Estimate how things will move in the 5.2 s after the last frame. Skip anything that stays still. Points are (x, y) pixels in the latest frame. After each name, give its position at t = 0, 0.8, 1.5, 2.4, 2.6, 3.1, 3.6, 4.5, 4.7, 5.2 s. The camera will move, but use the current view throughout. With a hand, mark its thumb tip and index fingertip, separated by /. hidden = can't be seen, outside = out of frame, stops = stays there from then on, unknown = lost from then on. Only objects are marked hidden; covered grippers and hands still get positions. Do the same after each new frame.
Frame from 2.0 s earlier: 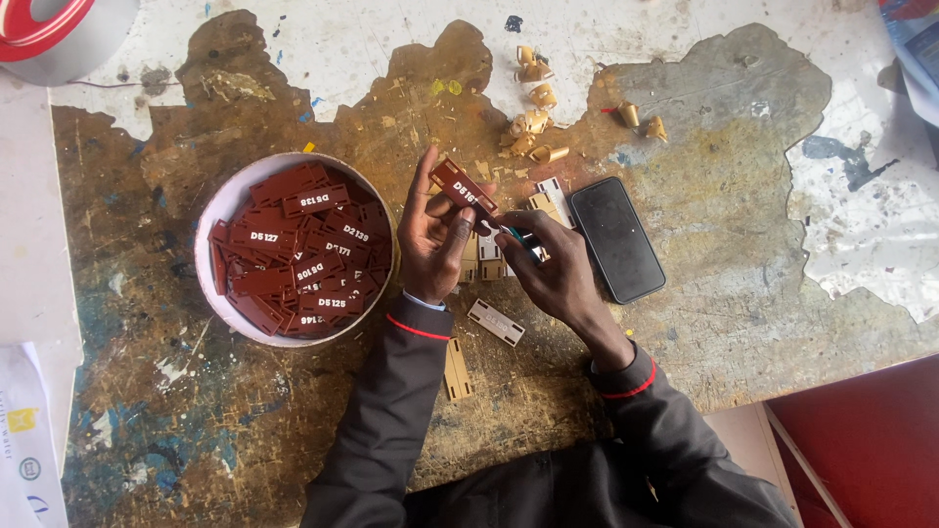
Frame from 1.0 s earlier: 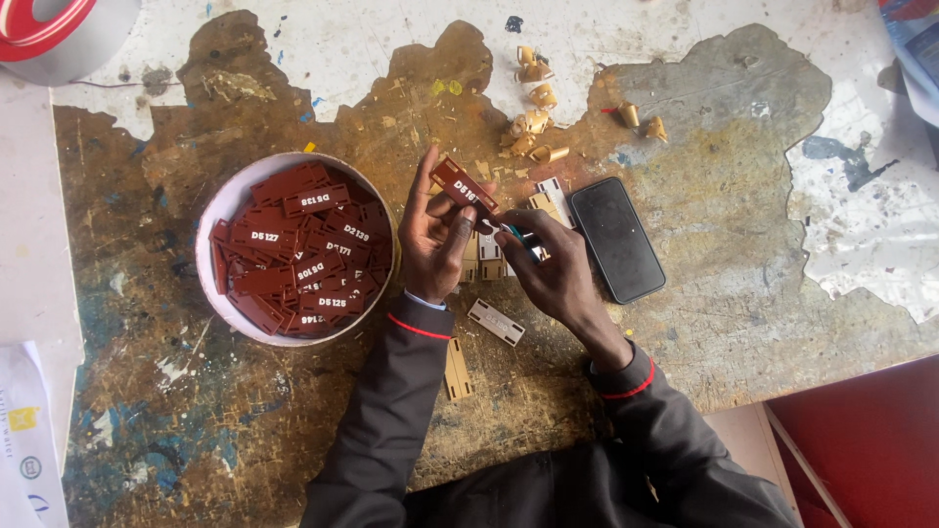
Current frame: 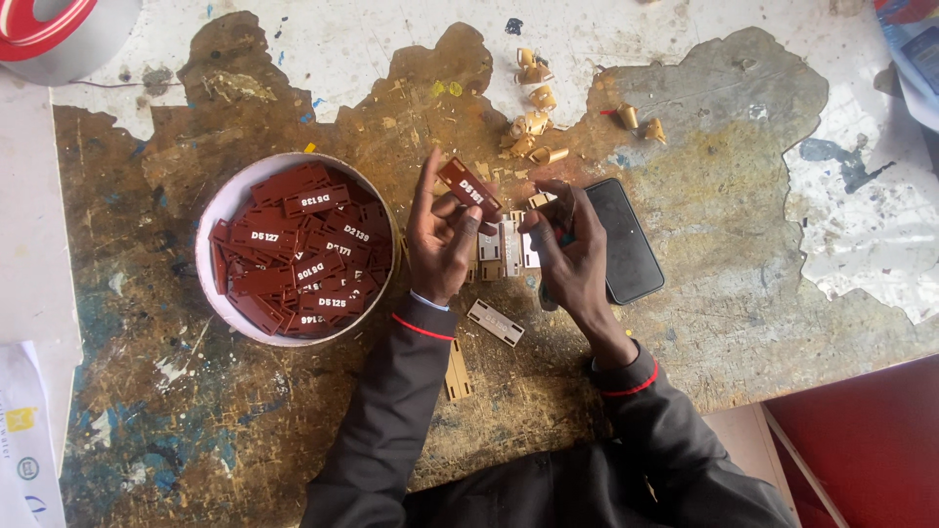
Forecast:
dark red tag marked D5 161: (469, 191) (501, 200) (469, 190) (482, 205) (484, 206) (469, 212) (495, 218) stops
teal utility knife: (552, 271) (573, 239) (577, 240) (551, 241) (534, 248) (528, 250) (541, 296) stops
left hand: (476, 210)/(431, 150) (503, 223)/(472, 160) (480, 208)/(439, 155) (449, 198)/(451, 190) (447, 199)/(460, 185) (458, 196)/(471, 172) (495, 211)/(499, 206) (494, 217)/(500, 219) stops
right hand: (526, 214)/(534, 185) (547, 203)/(562, 170) (547, 206)/(595, 169) (513, 224)/(520, 196) (513, 229)/(510, 222) (504, 241)/(494, 228) (512, 221)/(503, 256) (510, 228)/(495, 246) (510, 227)/(493, 241) (508, 230)/(492, 237)

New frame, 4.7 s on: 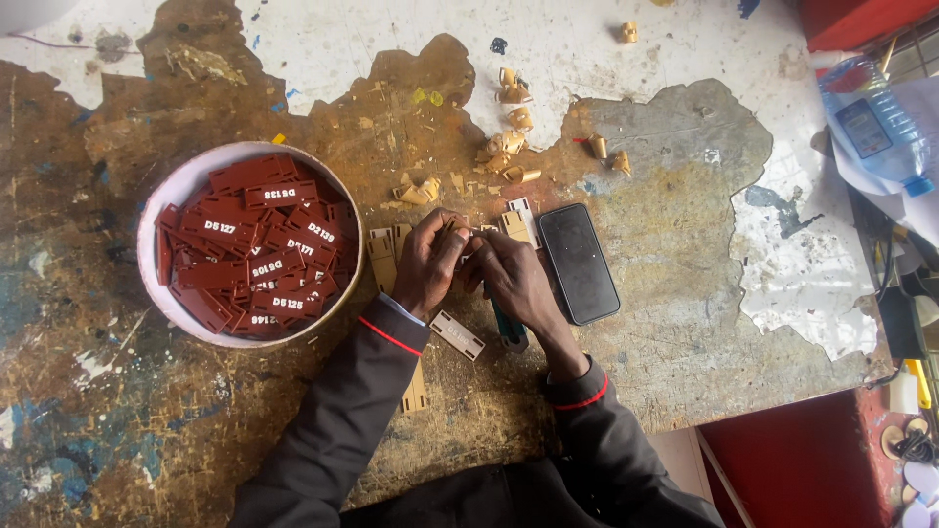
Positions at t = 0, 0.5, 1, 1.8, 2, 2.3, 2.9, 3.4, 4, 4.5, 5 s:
teal utility knife: (505, 317) (507, 315) (508, 316) (508, 317) (506, 316) (508, 319) (507, 320) (508, 319) (508, 319) (512, 323) (525, 330)
left hand: (462, 227)/(469, 231) (463, 228)/(467, 233) (463, 230)/(468, 234) (465, 230)/(469, 236) (466, 230)/(470, 235) (463, 230)/(468, 235) (461, 229)/(465, 233) (462, 229)/(467, 233) (462, 229)/(466, 234) (465, 231)/(469, 236) (469, 227)/(481, 216)

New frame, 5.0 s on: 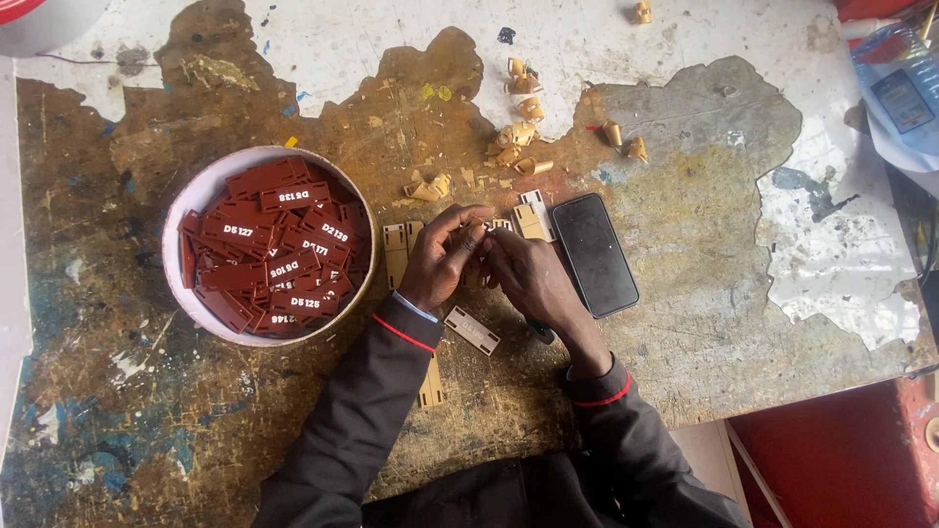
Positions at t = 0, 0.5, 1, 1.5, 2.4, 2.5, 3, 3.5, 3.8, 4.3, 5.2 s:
dark red tag marked D5 161: (478, 235) (476, 231) (479, 241) (478, 248) (476, 234) (476, 234) (463, 230) (443, 226) (437, 223) (438, 225) (444, 211)
teal utility knife: (538, 327) (538, 321) hidden hidden hidden hidden hidden hidden (534, 304) (549, 267) (535, 272)
tan backing paper: hidden hidden hidden hidden (472, 240) (472, 242) (458, 251) (462, 286) (494, 232) (520, 181) (520, 181)
left hand: (480, 226)/(491, 214) (468, 217)/(484, 200) (477, 217)/(498, 205) (474, 217)/(499, 208) (466, 219)/(492, 214) (465, 219)/(491, 215) (458, 209)/(483, 203) (433, 199)/(460, 188) (428, 199)/(453, 186) (430, 201)/(456, 188) (438, 208)/(425, 200)
right hand: (487, 245)/(484, 260) (494, 240)/(488, 256) (492, 237)/(498, 240) (498, 232)/(510, 246) (474, 251)/(496, 269) (473, 255)/(495, 272) (466, 271)/(488, 284) (477, 282)/(494, 305) (505, 231)/(504, 276) (544, 200)/(536, 187) (523, 208)/(519, 209)

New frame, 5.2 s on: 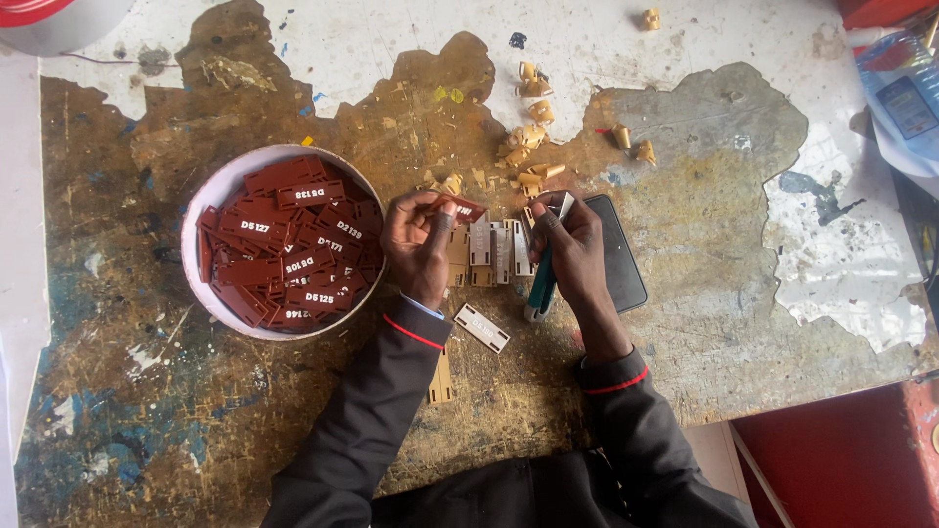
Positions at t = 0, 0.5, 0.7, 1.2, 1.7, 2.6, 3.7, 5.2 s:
dark red tag marked D5 161: (456, 210) (440, 186) (384, 176) (321, 182) (321, 186) stops
teal utility knife: (546, 270) (545, 270) (543, 270) (543, 270) (553, 263) (556, 266) (549, 257) (550, 243)
tan paper-covered slotted tag: (440, 377) (440, 377) (440, 377) (440, 377) (440, 377) (484, 309) hidden (456, 235)
whitish slotted tag: (481, 327) (481, 327) (481, 327) (481, 327) (481, 327) (481, 327) (511, 282) (490, 255)
left hand: (452, 205)/(439, 198) (419, 194)/(409, 187) (354, 183)/(347, 178) (288, 190)/(275, 182) (342, 195)/(332, 171) (484, 334)/(477, 286) (512, 289)/(507, 281) (469, 236)/(467, 228)
right hand: (535, 207)/(530, 208) (535, 206)/(530, 207) (532, 207)/(528, 208) (535, 206)/(531, 205) (553, 201)/(548, 199) (560, 204)/(556, 199) (530, 237)/(539, 228) (537, 201)/(536, 197)

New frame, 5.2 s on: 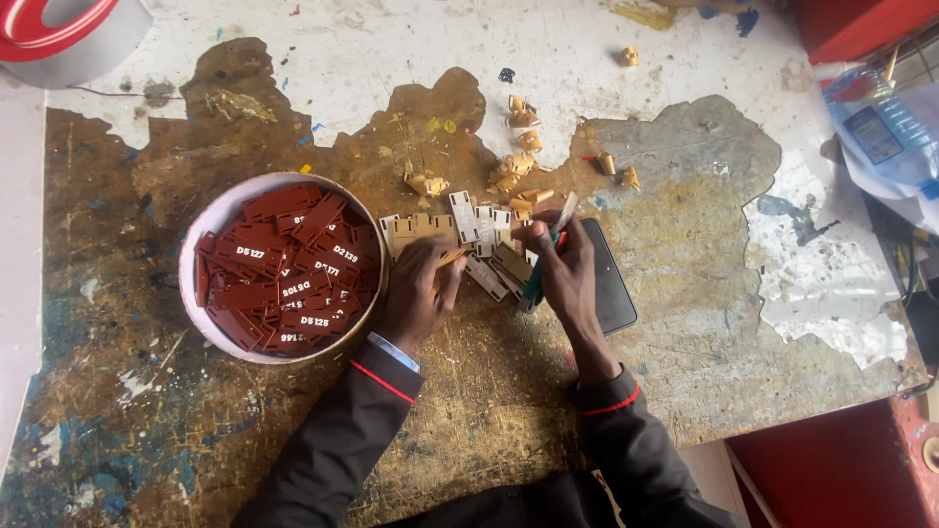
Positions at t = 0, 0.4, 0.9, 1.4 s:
teal utility knife: (541, 264) (533, 267) (506, 307) (505, 324)
right hand: (528, 224)/(527, 220) (517, 238)/(518, 226) (487, 250)/(484, 268) (481, 254)/(473, 278)

